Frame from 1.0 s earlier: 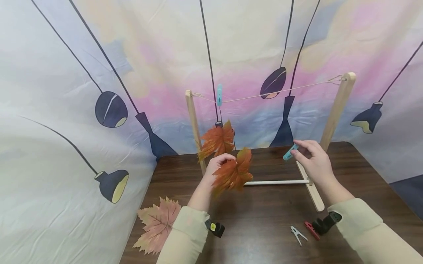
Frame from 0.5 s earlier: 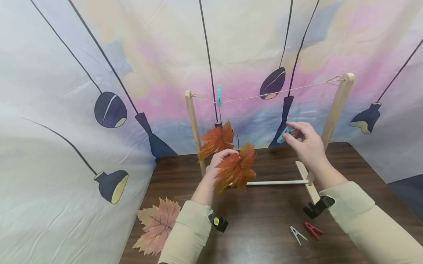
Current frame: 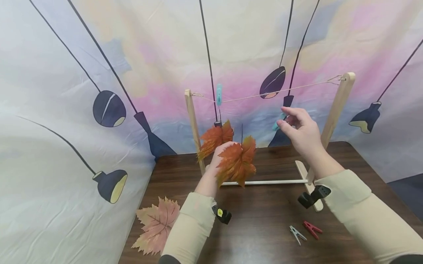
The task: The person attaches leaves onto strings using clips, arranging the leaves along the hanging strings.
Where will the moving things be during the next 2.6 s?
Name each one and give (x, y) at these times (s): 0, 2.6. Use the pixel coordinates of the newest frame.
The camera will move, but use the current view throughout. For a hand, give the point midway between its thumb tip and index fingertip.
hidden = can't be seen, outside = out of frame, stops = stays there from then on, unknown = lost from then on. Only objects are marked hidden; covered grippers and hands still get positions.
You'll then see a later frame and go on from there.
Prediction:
teal clothespin: (280, 122) (250, 90)
right hand: (275, 114) (246, 78)

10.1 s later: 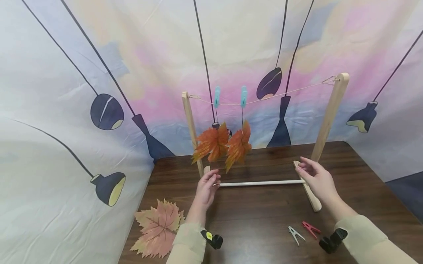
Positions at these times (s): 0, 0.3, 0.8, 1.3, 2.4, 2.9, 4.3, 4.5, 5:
left hand: (212, 173) (206, 180) (202, 188) (195, 195) (180, 216) (176, 227) (186, 240) (184, 239) (175, 236)
right hand: (294, 164) (297, 176) (296, 192) (298, 204) (299, 222) (301, 227) stops

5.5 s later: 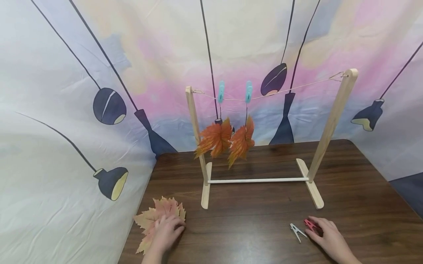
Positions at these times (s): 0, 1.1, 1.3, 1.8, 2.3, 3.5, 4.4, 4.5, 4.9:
orange maple leaf with pale pink back: (157, 222) (186, 234) (185, 232) (189, 233) (187, 233) stops
pale yellow-pink maple leaf: hidden hidden hidden hidden (165, 215) (167, 222) (175, 209) (175, 208) (176, 204)
left hand: (179, 228) (190, 205) (191, 204) (190, 202) (190, 203) (199, 216) (195, 213) (195, 213) (195, 209)

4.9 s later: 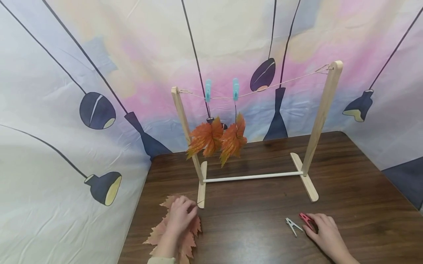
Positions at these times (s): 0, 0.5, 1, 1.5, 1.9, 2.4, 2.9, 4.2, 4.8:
orange maple leaf with pale pink back: (180, 235) (175, 235) (169, 238) (166, 243) (167, 243) (166, 243) (173, 245) (194, 239) (208, 218)
pale yellow-pink maple leaf: (171, 205) (176, 206) (173, 212) (174, 210) (157, 222) stops
left hand: (190, 209) (192, 211) (195, 217) (196, 219) (192, 222) (191, 225) (195, 220) (197, 204) (207, 192)
right hand: (302, 223) (302, 223) (302, 222) (302, 223) (302, 223) (302, 223) (302, 223) (307, 229) (310, 224)

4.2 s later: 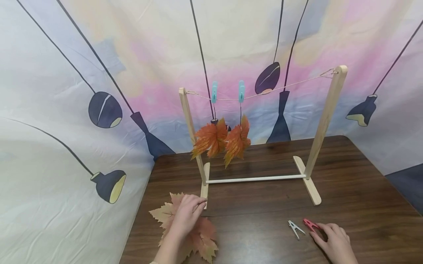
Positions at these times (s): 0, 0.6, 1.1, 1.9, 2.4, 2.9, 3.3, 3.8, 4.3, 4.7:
red clothespin: (311, 225) (313, 222) (316, 207) (315, 178) (309, 161) (305, 137) (303, 119) (298, 101) (296, 95) (287, 83)
orange maple leaf with pale pink back: (197, 238) (212, 218) (229, 214) (234, 199) (242, 187) (251, 176) (257, 165) (260, 155) (264, 153) (268, 143)
left hand: (200, 203) (211, 192) (223, 187) (230, 179) (234, 165) (244, 147) (250, 136) (255, 125) (262, 118) (266, 110)
right hand: (310, 232) (312, 227) (315, 211) (309, 176) (306, 155) (301, 131) (299, 111) (294, 90) (291, 81) (284, 68)

